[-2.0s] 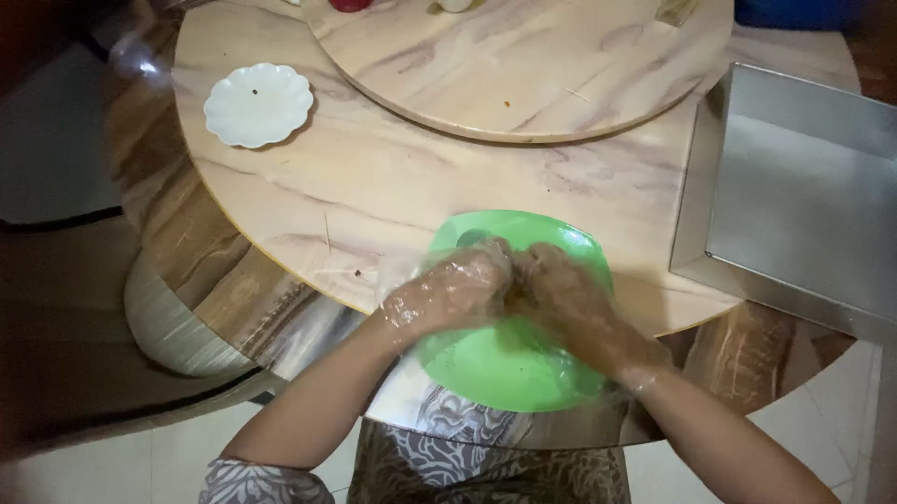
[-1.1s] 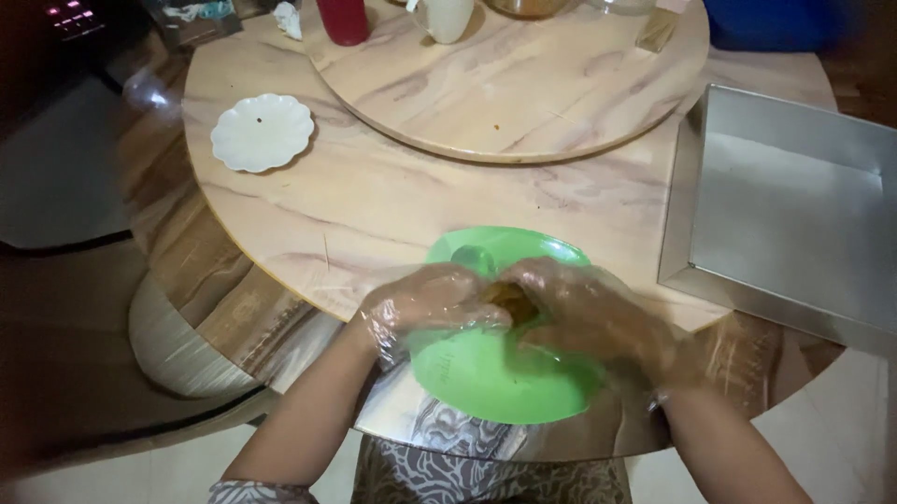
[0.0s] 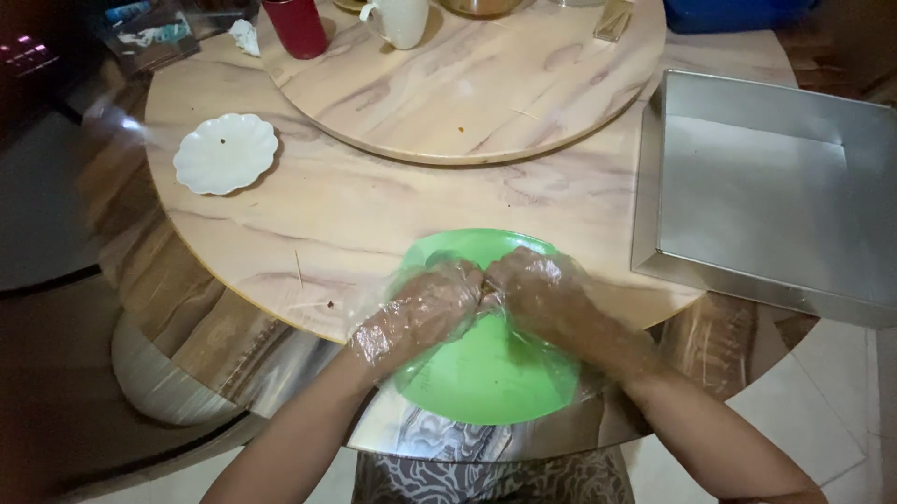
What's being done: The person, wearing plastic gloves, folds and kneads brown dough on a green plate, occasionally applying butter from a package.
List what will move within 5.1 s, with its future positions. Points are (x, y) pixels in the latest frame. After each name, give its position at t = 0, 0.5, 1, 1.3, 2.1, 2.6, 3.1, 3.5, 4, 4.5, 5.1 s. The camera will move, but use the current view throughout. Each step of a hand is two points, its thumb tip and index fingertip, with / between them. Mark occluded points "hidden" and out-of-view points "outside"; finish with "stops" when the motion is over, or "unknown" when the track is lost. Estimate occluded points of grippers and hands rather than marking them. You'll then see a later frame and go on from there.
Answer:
brown dough: (486, 290) (484, 295) (479, 303) (477, 318) (478, 311) (462, 301) (477, 295) (480, 294) (477, 300) (483, 300) (489, 310)
left hand: (480, 327)/(476, 304) (484, 310)/(482, 291) (458, 305)/(462, 299) (462, 306)/(465, 289) (469, 313)/(475, 309) (456, 317)/(467, 281) (483, 285)/(475, 299) (468, 291)/(464, 297) (457, 318)/(467, 280) (472, 307)/(473, 284) (473, 314)/(471, 315)
right hand: (501, 283)/(500, 290) (491, 301)/(489, 293) (478, 329)/(477, 315) (485, 309)/(490, 294) (496, 329)/(497, 318) (482, 323)/(485, 294) (491, 313)/(496, 316) (488, 294)/(491, 306) (507, 329)/(493, 292) (505, 313)/(508, 301) (496, 298)/(492, 300)

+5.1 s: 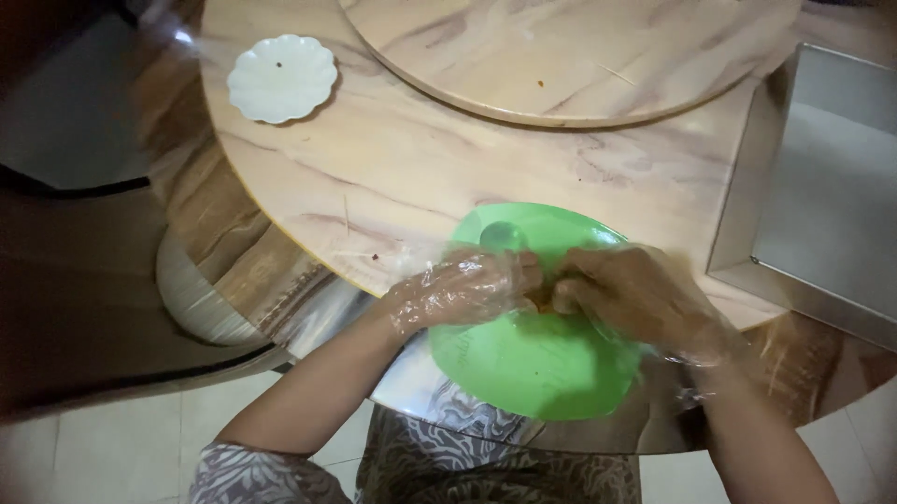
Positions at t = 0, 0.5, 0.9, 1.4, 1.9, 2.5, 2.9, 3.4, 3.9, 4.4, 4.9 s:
brown dough: (547, 295) (539, 286) (548, 284) (520, 231) (502, 224) (509, 240) (518, 232) (520, 238) (514, 243) stops
green plate: (537, 311) (537, 311) (535, 306) (509, 257) stops
left hand: (529, 296)/(525, 296) (493, 290)/(510, 269) (500, 257)/(495, 240) (475, 267)/(489, 213) (511, 234)/(507, 222) (465, 238)/(487, 205) (506, 228)/(494, 222) (517, 264)/(500, 232) (518, 259)/(525, 232) (490, 266)/(508, 230) (495, 254)/(499, 238)
right hand: (558, 284)/(551, 285) (589, 268)/(600, 253) (604, 243)/(617, 244) (545, 226)/(550, 186) (519, 228)/(529, 226) (535, 270)/(534, 227) (534, 259)/(534, 254) (518, 279)/(510, 215) (521, 261)/(532, 247) (511, 267)/(509, 228) (514, 265)/(510, 233)

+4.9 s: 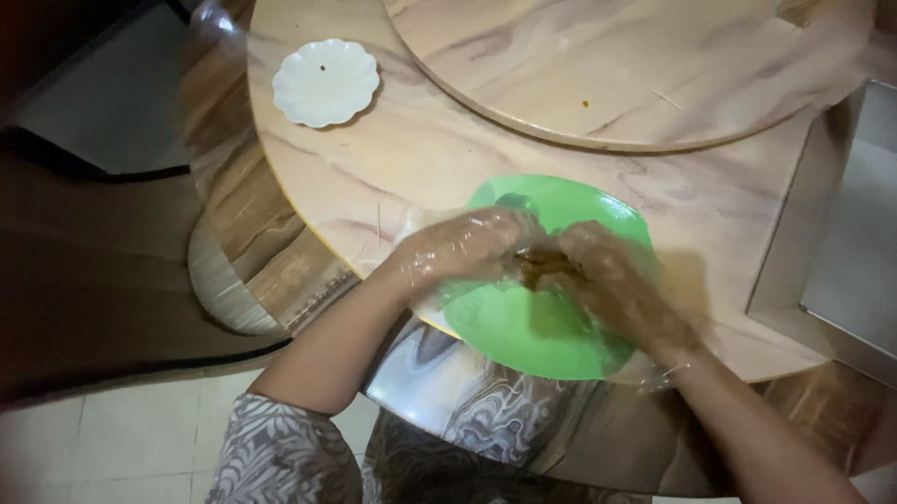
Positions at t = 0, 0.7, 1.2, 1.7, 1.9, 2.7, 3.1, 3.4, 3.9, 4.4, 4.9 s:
left hand: (527, 274)/(532, 257) (518, 280)/(531, 255) (528, 282)/(535, 246) (522, 294)/(543, 269) (520, 286)/(546, 262) (514, 292)/(538, 263) (526, 293)/(543, 250) (528, 304)/(563, 273) (528, 292)/(546, 265) (526, 273)/(543, 251) (534, 268)/(546, 259)
right hand: (544, 286)/(543, 253) (562, 262)/(548, 254) (558, 292)/(559, 245) (555, 258)/(556, 262) (556, 266)/(556, 256) (543, 297)/(546, 266) (538, 291)/(555, 275) (549, 291)/(548, 277) (544, 283)/(550, 268) (551, 290)/(552, 247) (541, 282)/(544, 265)

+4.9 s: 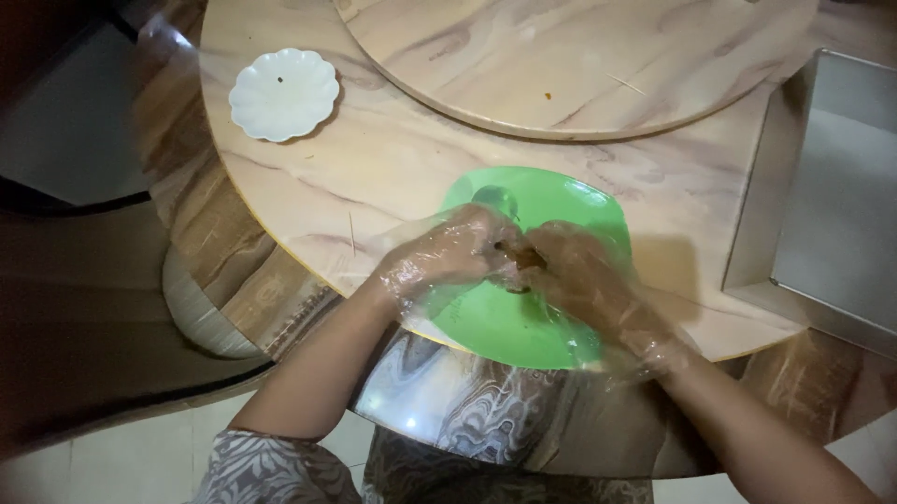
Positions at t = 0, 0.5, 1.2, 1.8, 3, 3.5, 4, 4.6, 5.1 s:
brown dough: (521, 260) (522, 266) (540, 262) (526, 263) (527, 277) (524, 256) (520, 266) (527, 269) (532, 260)
left hand: (511, 268)/(522, 257) (509, 267)/(519, 237) (523, 276)/(527, 257) (523, 280)/(535, 245) (508, 275)/(514, 266) (526, 286)/(527, 239) (523, 275)/(525, 256) (492, 291)/(501, 260) (491, 275)/(498, 254)
right hand: (520, 280)/(521, 262) (537, 272)/(528, 237) (546, 282)/(529, 244) (541, 270)/(539, 252) (525, 279)/(509, 261) (526, 286)/(526, 239) (528, 272)/(536, 271) (566, 300)/(558, 269) (561, 282)/(561, 266)

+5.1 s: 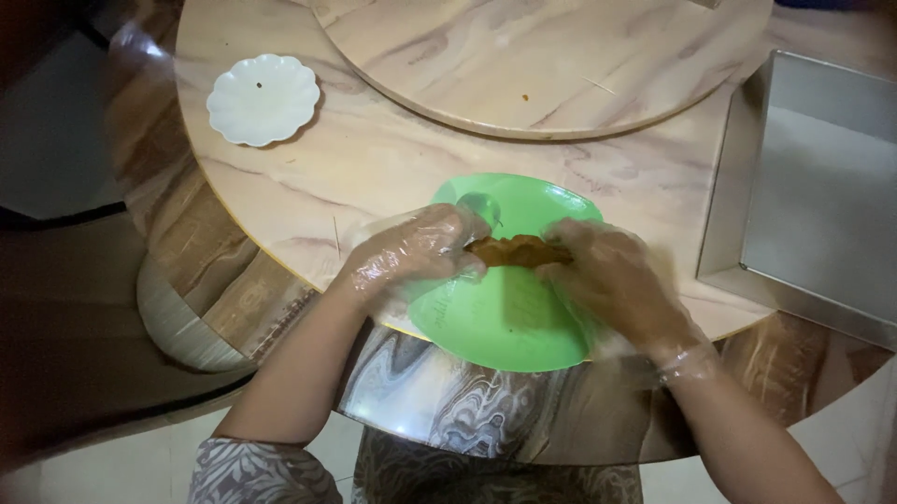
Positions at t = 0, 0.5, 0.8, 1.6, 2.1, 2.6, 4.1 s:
brown dough: (516, 252) (523, 272) (510, 267) (520, 254) (516, 261) (514, 259) (508, 252)
left hand: (477, 268)/(483, 247) (512, 316)/(506, 261) (516, 284)/(512, 260) (513, 273)/(510, 250) (523, 275)/(527, 253) (496, 235)/(485, 225) (503, 243)/(504, 248)
right hand: (544, 273)/(544, 257) (531, 300)/(491, 226) (509, 292)/(498, 239) (518, 279)/(510, 240) (516, 296)/(506, 232) (514, 261)/(509, 254) (540, 258)/(529, 252)

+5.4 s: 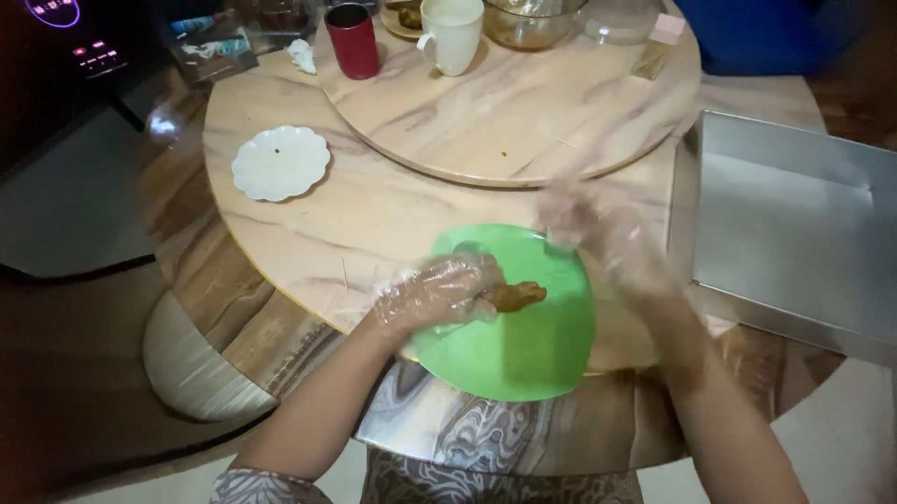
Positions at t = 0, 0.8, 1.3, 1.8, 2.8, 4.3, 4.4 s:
brown dough: (510, 295) (519, 304) (493, 281) (492, 287) (495, 287) (495, 315) (496, 315)
left hand: (516, 324)/(492, 306) (534, 305)/(535, 317) (472, 305)/(488, 258) (479, 291)/(480, 277) (492, 298)/(490, 286) (488, 313)/(465, 314) (481, 316)/(462, 313)
right hand: (591, 207)/(569, 202) (701, 98)/(636, 79) (535, 251)/(533, 232) (514, 292)/(511, 281) (488, 292)/(503, 294) outside outside

